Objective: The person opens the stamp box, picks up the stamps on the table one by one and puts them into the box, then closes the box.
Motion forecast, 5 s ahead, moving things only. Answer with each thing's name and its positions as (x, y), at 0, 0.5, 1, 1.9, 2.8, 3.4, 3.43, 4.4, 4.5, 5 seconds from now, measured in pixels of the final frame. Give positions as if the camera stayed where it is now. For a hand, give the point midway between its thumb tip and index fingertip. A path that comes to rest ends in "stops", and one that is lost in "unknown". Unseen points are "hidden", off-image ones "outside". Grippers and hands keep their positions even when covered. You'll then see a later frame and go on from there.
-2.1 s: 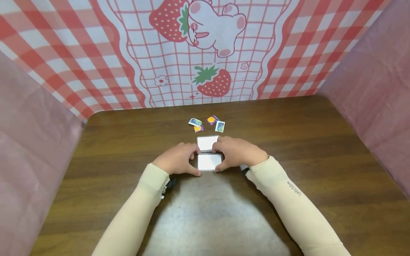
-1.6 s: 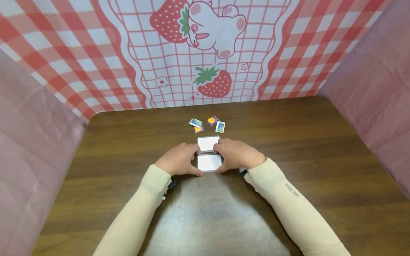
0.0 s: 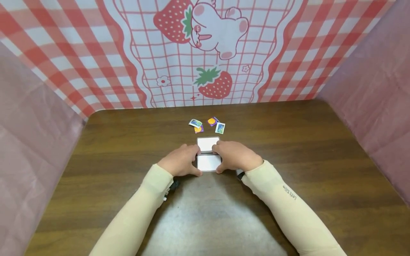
clear plastic box lid: (209, 163) (209, 162) (210, 161) (212, 161) (212, 162) (244, 137) (247, 137) (255, 142) stops
right hand: (220, 164) (220, 163) (222, 162) (223, 162) (224, 163) (252, 141) (254, 141) (263, 144) (263, 144) (248, 134)

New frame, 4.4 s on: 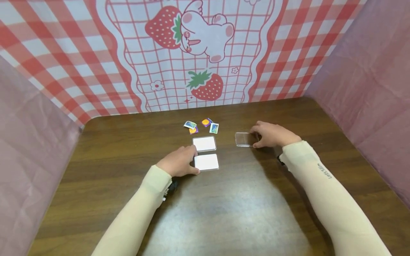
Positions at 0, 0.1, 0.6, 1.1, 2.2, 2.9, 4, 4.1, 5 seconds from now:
left hand: (202, 165) (202, 165) (202, 165) (203, 166) (203, 167) (198, 147) stops
right hand: (255, 141) (255, 141) (240, 132) (229, 140) (229, 145) (228, 143) (212, 141) stops

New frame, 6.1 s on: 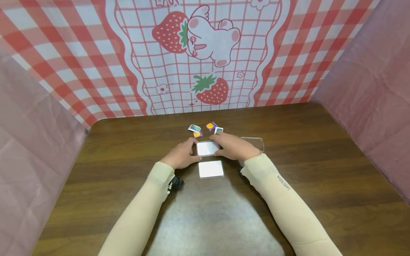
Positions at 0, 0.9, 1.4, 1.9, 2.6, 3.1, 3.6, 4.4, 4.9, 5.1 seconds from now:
clear plastic box lid: (208, 148) (208, 148) (209, 147) (210, 147) (211, 149) (211, 148) (213, 147) (244, 127) (248, 130) (248, 131)
right hand: (215, 147) (216, 146) (216, 148) (217, 147) (219, 150) (219, 149) (220, 149) (251, 127) (256, 132) (257, 133)

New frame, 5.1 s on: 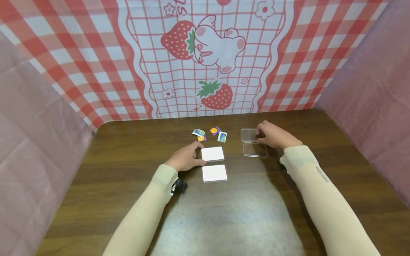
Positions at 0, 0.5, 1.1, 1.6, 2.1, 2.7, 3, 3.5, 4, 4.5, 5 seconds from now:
left hand: (209, 154) (209, 154) (209, 154) (209, 154) (209, 154) (208, 151) (208, 149) (210, 169) (210, 174) (209, 169) (208, 169)
right hand: (260, 138) (261, 140) (242, 131) (233, 143) (234, 144) stops

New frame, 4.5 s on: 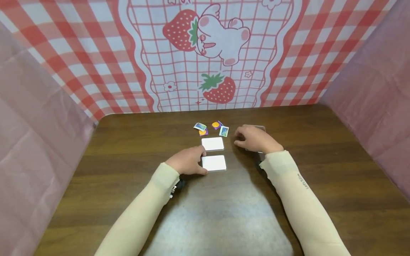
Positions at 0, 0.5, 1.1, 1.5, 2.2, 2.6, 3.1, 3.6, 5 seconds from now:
right hand: (239, 140) (239, 139) (239, 139) (238, 138) (236, 137) (232, 133) (228, 132) (228, 132) (231, 133)

